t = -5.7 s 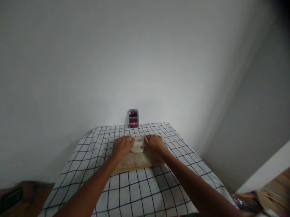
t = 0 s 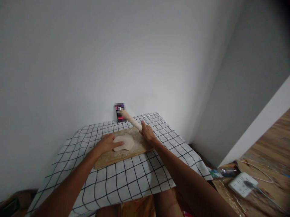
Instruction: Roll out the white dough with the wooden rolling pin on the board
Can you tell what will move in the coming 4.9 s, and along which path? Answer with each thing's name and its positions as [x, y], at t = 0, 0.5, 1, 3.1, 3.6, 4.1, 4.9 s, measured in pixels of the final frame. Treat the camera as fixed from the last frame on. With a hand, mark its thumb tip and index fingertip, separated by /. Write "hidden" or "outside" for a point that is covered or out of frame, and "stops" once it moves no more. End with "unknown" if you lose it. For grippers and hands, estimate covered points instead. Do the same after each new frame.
wooden rolling pin: hidden hidden [137, 123] [127, 143] [128, 135] [128, 139] [127, 138]

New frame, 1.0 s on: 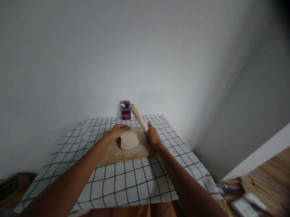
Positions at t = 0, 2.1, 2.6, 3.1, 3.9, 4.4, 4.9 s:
wooden rolling pin: [143, 123] [130, 142] [131, 134] [130, 138] [130, 137] [128, 137] [130, 135]
left hand: [131, 127]/[131, 129] [124, 143]/[126, 135] unknown
right hand: [149, 121]/[147, 135] [138, 136]/[138, 137] [133, 124]/[135, 128] [138, 133]/[138, 134] [138, 132]/[138, 134] [135, 128]/[136, 130] [136, 125]/[138, 130]

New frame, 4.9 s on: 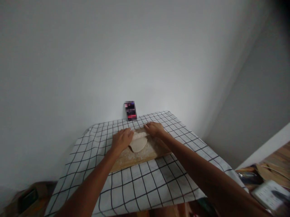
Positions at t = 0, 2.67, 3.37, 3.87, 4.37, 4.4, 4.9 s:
right hand: [145, 125]/[146, 129] [144, 128]/[144, 131] [140, 124]/[141, 127] [140, 121]/[142, 122] [144, 132]/[145, 133] [145, 133]/[146, 134] [144, 128]/[144, 128]

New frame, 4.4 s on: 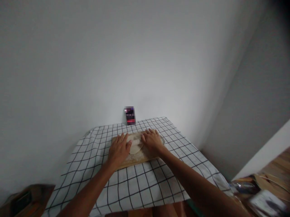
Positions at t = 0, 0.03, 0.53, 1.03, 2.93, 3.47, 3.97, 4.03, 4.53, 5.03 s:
wooden rolling pin: [136, 142] [136, 144] [137, 140] [135, 136] [134, 145] [136, 142] [135, 139] [136, 139] [135, 144] [135, 143]
right hand: [142, 136]/[143, 137] [142, 137]/[143, 138] [142, 133]/[142, 133] [139, 126]/[141, 126] [140, 143]/[139, 140] [140, 135]/[140, 134] [139, 129]/[140, 130] [139, 130]/[140, 131] [142, 143]/[142, 139] [142, 140]/[142, 136]

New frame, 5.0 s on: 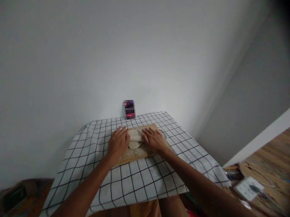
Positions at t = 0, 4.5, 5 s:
wooden rolling pin: [136, 138] [140, 121] [140, 120]
white dough: [135, 139] hidden [140, 143]
right hand: [143, 135]/[142, 130] [140, 123]/[145, 126] [140, 123]/[145, 126]

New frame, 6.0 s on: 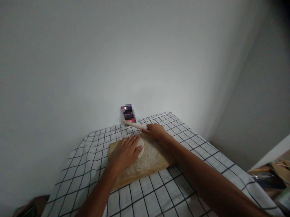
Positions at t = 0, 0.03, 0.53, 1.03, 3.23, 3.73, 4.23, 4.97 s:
wooden rolling pin: [141, 127] [141, 127] [141, 127] [142, 125] [135, 146] [135, 141] [135, 137] [135, 138]
right hand: [141, 130]/[148, 132] [141, 130]/[148, 132] [141, 130]/[148, 132] [141, 129]/[148, 132] [143, 140]/[145, 142] unknown

